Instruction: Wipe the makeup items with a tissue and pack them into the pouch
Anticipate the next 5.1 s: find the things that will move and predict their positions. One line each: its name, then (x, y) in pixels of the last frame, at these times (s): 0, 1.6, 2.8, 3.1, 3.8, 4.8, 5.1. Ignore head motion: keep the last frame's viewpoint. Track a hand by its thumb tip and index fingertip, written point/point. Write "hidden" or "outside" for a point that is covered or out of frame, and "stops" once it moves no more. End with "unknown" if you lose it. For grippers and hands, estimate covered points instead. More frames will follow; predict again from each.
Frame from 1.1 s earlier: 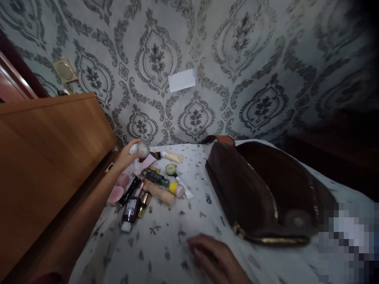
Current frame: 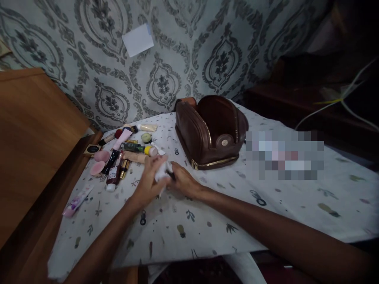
frosted jar with gold lid: (167, 168) (163, 177) (160, 185) (163, 173) (171, 170) (171, 176) (167, 173)
white tissue: (161, 173) (146, 186) (145, 174) (148, 174) (160, 186) (158, 180) (149, 170)
left hand: (166, 173)/(165, 156) (151, 167)/(155, 175) (151, 170)/(152, 170) (156, 175)/(157, 166) (163, 178)/(160, 187) (155, 175)/(158, 173) (146, 168)/(146, 161)
right hand: (164, 181)/(159, 166) (161, 189)/(157, 168) (161, 198)/(154, 172) (161, 185)/(163, 165) (163, 182)/(167, 161) (163, 189)/(163, 166) (166, 168)/(163, 162)

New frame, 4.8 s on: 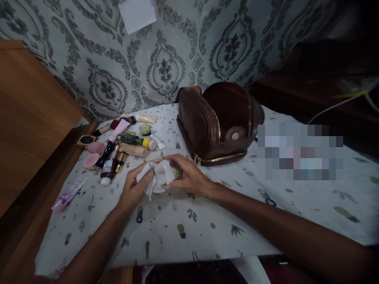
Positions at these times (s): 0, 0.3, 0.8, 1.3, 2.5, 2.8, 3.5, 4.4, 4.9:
frosted jar with gold lid: (172, 171) (168, 168) (164, 171) (161, 172) (164, 171) (168, 172) (163, 170) (166, 171) (166, 169)
white tissue: (158, 176) (147, 165) (152, 172) (148, 170) (147, 171) (156, 175) (149, 170) (158, 170) (158, 170)
left hand: (154, 170)/(157, 167) (144, 162)/(145, 154) (149, 171)/(155, 160) (145, 166)/(149, 159) (148, 171)/(155, 165) (152, 175)/(162, 170) (148, 171)/(155, 165) (153, 177)/(163, 169) (154, 177)/(164, 169)
right hand: (162, 185)/(163, 160) (167, 163)/(163, 156) (164, 178)/(163, 160) (163, 184)/(166, 167) (163, 181)/(161, 163) (163, 182)/(163, 164) (165, 180)/(164, 163) (163, 180)/(162, 160) (165, 174)/(163, 158)

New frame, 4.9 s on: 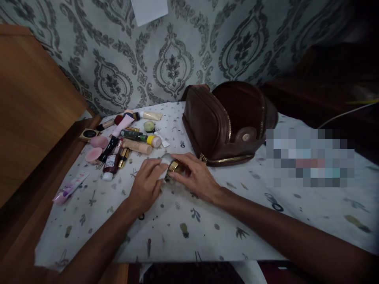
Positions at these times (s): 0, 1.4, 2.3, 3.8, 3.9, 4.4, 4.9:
frosted jar with gold lid: (172, 167) (172, 165) (173, 165) (173, 163) (175, 166) (176, 164) (175, 155)
white tissue: (164, 167) (155, 167) (159, 168) (161, 167) (163, 169) (169, 164) (172, 162)
left hand: (159, 175)/(170, 167) (155, 169)/(163, 161) (157, 172)/(166, 163) (159, 173)/(168, 160) (161, 175)/(171, 160) (168, 175)/(174, 157) (170, 180)/(182, 170)
right hand: (170, 172)/(168, 155) (171, 170)/(172, 156) (170, 173)/(176, 161) (171, 171)/(174, 158) (169, 172)/(174, 163) (173, 164)/(174, 160) (181, 150)/(180, 157)

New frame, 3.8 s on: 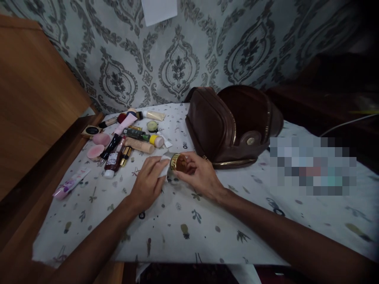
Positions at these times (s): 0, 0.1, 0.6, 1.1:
frosted jar with gold lid: (177, 163) (178, 166) (179, 164) (179, 155)
white tissue: (165, 166) (167, 168) (173, 164) (176, 162)
left hand: (162, 172)/(172, 160) (165, 175)/(176, 160) (171, 175)/(179, 157) (174, 180)/(186, 170)
right hand: (174, 171)/(177, 158) (172, 172)/(177, 163) (176, 164)/(177, 160) (185, 150)/(184, 157)

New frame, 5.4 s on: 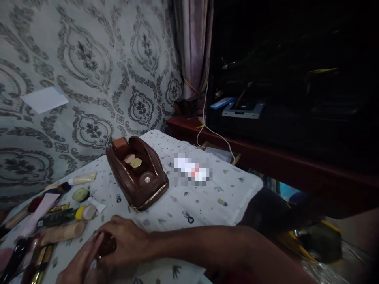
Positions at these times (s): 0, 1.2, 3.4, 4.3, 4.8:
frosted jar with gold lid: (104, 245) (125, 144) hidden hidden hidden
white tissue: hidden (96, 254) (108, 256) (106, 255) (61, 257)
right hand: (97, 269)/(97, 239) (124, 154)/(123, 135) unknown

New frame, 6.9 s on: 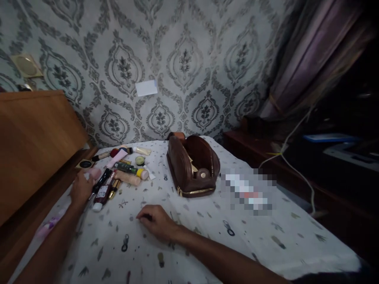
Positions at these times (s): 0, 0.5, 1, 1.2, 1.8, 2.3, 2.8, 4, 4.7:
white tissue: (86, 177) (89, 179) (93, 181) (136, 198) (137, 208) (126, 199) (144, 201) (146, 212) (142, 202)
flat round pink compact: hidden hidden (99, 187) (141, 201) (141, 210) (138, 207) (147, 189) (150, 199) (149, 194)
right hand: (144, 220)/(135, 220) (142, 219)/(137, 221) (137, 218)/(136, 210) (145, 202)/(139, 205) (138, 215)/(133, 206) (140, 212)/(138, 202) (152, 191)/(149, 189) (144, 205)/(145, 203) (151, 191)/(150, 188)

